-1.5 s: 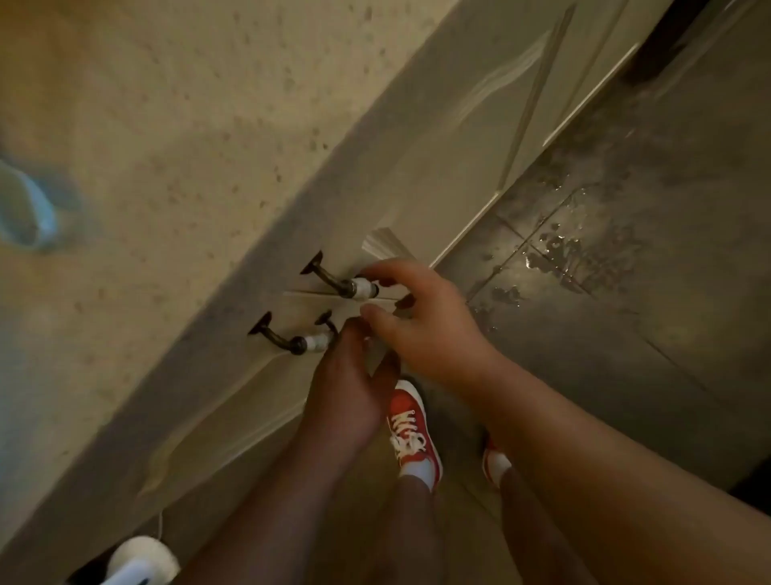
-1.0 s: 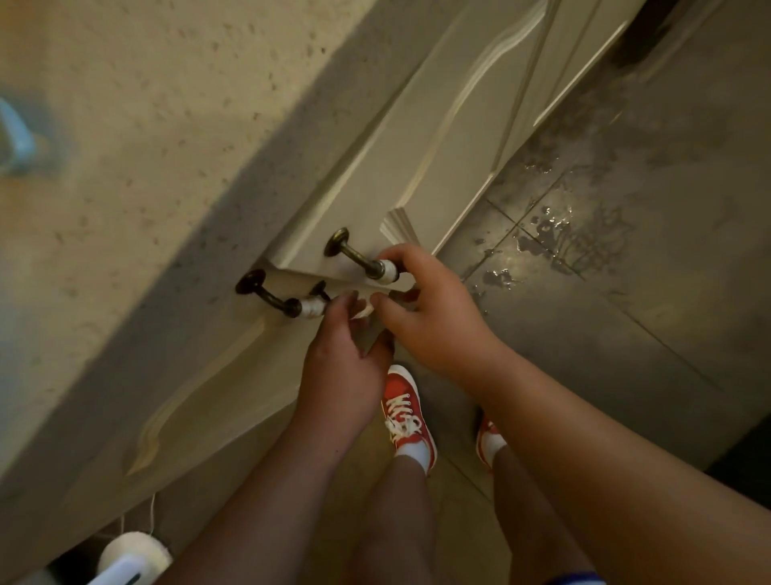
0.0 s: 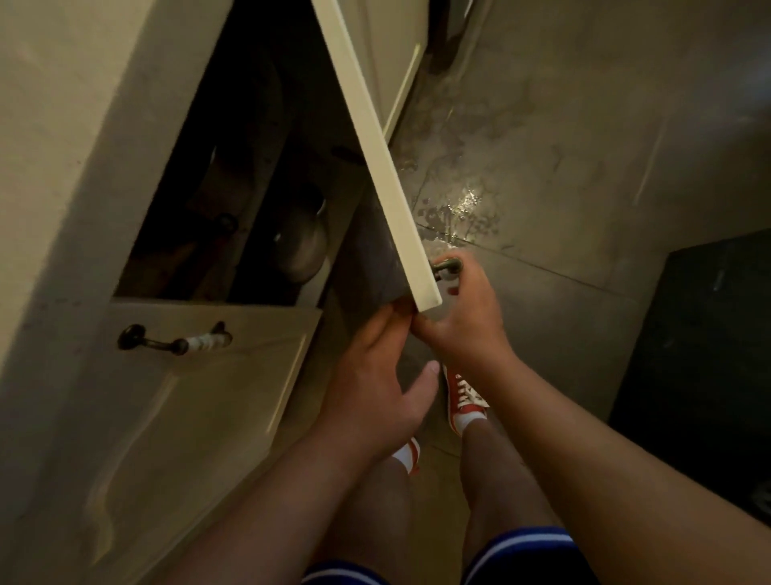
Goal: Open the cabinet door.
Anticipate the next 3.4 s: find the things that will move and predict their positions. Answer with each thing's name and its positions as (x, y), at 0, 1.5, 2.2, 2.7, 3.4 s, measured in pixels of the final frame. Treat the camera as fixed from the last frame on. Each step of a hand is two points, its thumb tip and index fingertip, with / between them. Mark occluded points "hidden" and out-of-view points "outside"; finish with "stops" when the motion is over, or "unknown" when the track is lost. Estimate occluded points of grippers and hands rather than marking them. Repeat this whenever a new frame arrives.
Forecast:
cream cabinet door: (367, 145) outside (480, 2) (479, 84) (479, 84)
cream cabinet door: (181, 434) (181, 434) (181, 434) (181, 434) (165, 446)
left hand: (440, 359)/(425, 292) (622, 92)/outside (622, 81)/outside (350, 336)/(345, 327) (228, 332)/(189, 334)
right hand: (399, 308)/(427, 264) (610, 96)/(622, 82) (596, 99)/(606, 91) (378, 288)/(375, 269) (243, 322)/(206, 307)

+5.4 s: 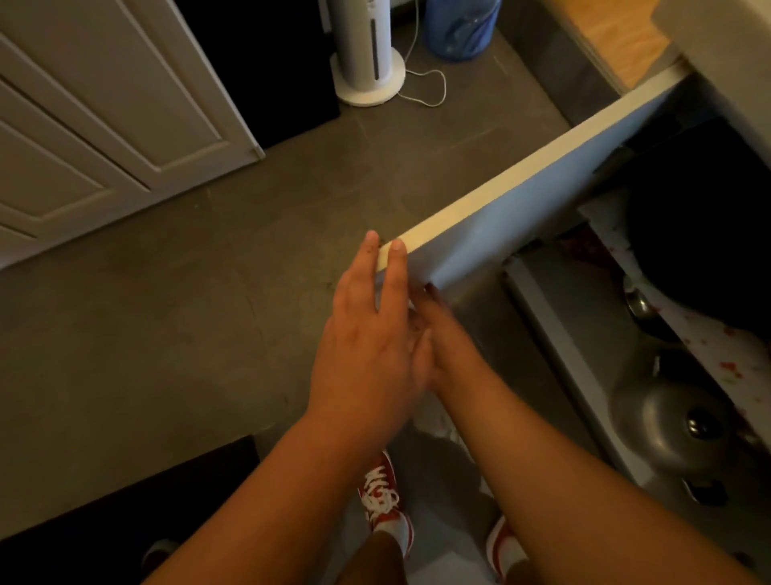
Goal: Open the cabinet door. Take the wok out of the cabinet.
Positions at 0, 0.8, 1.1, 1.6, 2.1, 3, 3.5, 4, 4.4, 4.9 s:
cream cabinet door: (530, 205) (510, 194) (460, 211) stops
black wok with wooden handle: (705, 229) (705, 229) (705, 229) (705, 229) (678, 253) (678, 272) (672, 359) outside outside hidden
left hand: (432, 328)/(398, 241) (395, 250)/(368, 166) (422, 331)/(406, 292) (622, 418)/(608, 404) (744, 390)/(716, 378) (717, 375)/(725, 389) (656, 519)/(670, 545) outside outside unknown
right hand: (406, 286)/(409, 277) (388, 224)/(389, 224) (447, 307)/(460, 286) (688, 405)/(709, 374) (756, 422)/outside (670, 410)/(681, 414) (605, 569)/(607, 574) outside unknown

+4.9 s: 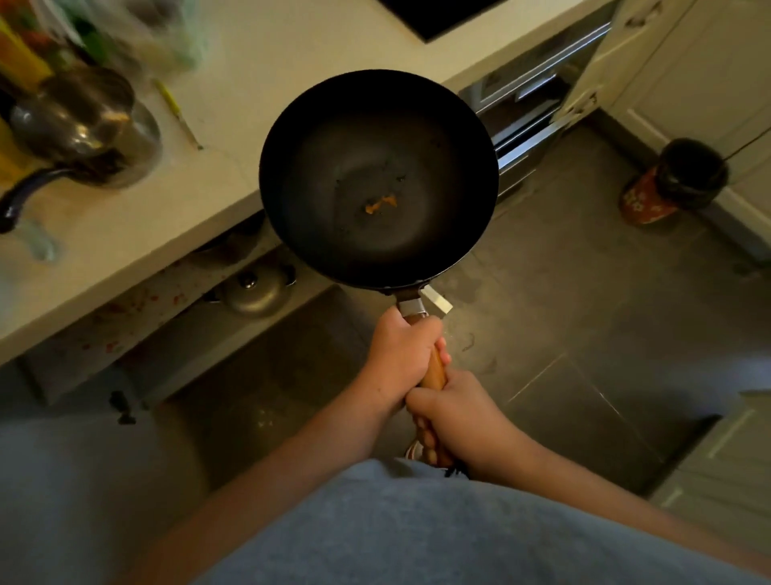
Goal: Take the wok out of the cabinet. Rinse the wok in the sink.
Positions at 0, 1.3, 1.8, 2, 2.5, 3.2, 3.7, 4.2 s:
black wok with wooden handle: (378, 181) outside outside outside outside outside outside outside
left hand: (437, 333)/(439, 342) (753, 103)/(759, 102) outside outside outside outside outside outside
right hand: (411, 410)/(415, 417) (714, 121)/(725, 114) outside outside outside outside outside outside

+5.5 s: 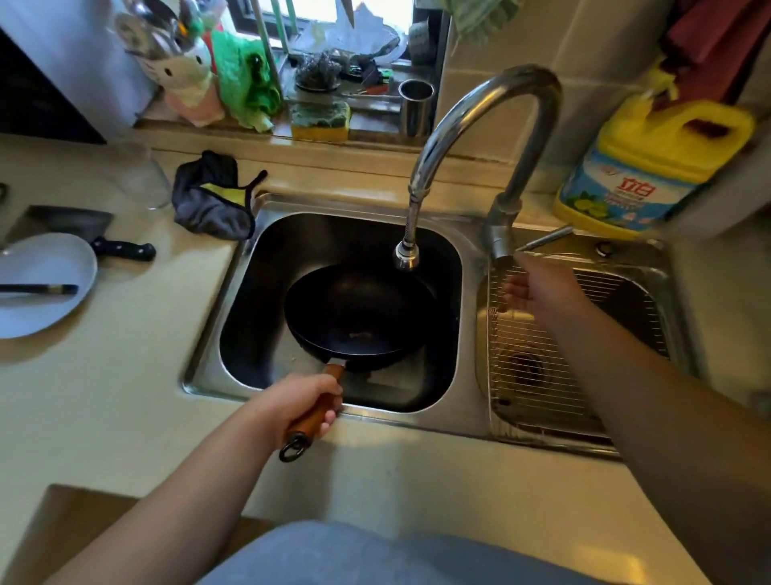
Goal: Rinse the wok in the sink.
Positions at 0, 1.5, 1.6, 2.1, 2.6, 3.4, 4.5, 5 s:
black wok with wooden handle: (360, 314) (360, 318) (358, 318) (352, 323) (339, 318) (337, 306) (370, 334) (369, 325)
left hand: (341, 393)/(341, 404) (352, 396)/(357, 405) (349, 401)/(353, 411) (333, 436)/(333, 426) (320, 495)/(324, 476) (343, 521)/(339, 491) (358, 537)/(365, 512) (363, 530)/(362, 507)
right hand: (512, 257)/(510, 266) (481, 286)/(477, 294) (432, 328)/(427, 338) (307, 391)/(305, 407) (295, 427)/(299, 433) (301, 459)/(302, 464) (322, 449)/(329, 449) (324, 456)/(328, 452)

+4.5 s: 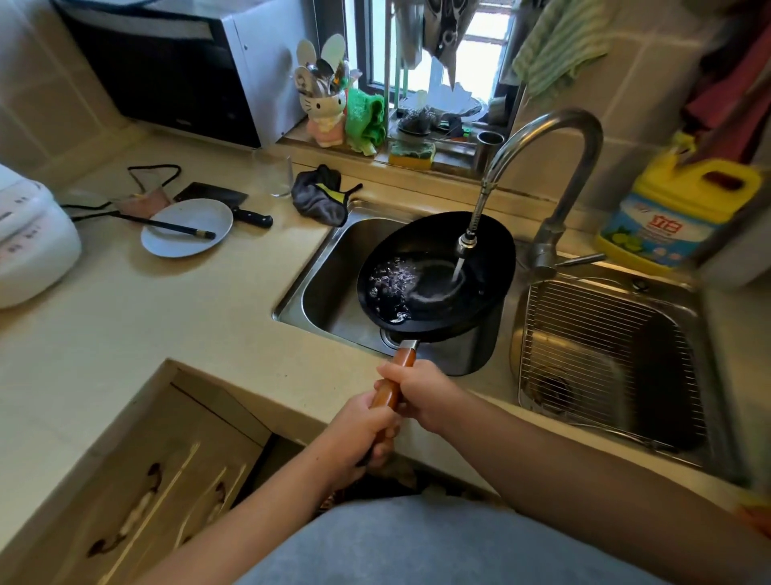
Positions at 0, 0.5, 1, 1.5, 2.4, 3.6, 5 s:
black wok with wooden handle: (436, 276) (436, 270) (421, 274) (403, 271) (409, 271) (461, 250) (431, 248)
left hand: (402, 420)/(408, 412) (404, 425)/(405, 411) (385, 414)/(387, 402) (375, 369)/(370, 361) (409, 330)/(406, 331) (425, 277)/(415, 278) (391, 263)/(389, 275)
right hand: (379, 366)/(382, 373) (380, 371)/(382, 372) (354, 357)/(361, 360) (352, 342)/(353, 343) (374, 307)/(379, 322) (422, 264)/(405, 269) (386, 255)/(382, 267)

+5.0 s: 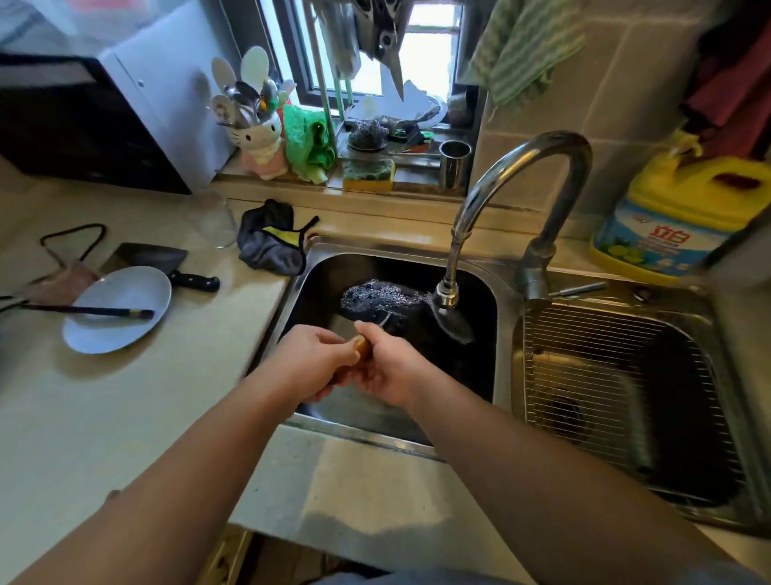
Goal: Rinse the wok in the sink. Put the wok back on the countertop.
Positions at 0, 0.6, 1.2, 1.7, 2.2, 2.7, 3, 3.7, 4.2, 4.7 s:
black wok with wooden handle: (404, 314) (388, 325) (385, 331) (373, 319) (357, 309) (334, 294) (320, 304) (310, 338) (323, 381) (193, 504)
left hand: (357, 350)/(357, 360) (352, 406)/(352, 409) (353, 417)/(359, 417) (337, 406)/(338, 414) (326, 390)/(329, 395) (291, 388)/(287, 379) (274, 420)/(270, 409) (323, 558)/(324, 540) outside outside
right hand: (352, 325)/(349, 343) (357, 354)/(363, 382) (581, 282)/(578, 283) (555, 289)/(550, 297) (318, 349)/(305, 382) (290, 330)/(291, 338) (279, 358)/(279, 362) (295, 453)/(290, 466) (303, 526)/(309, 534) outside

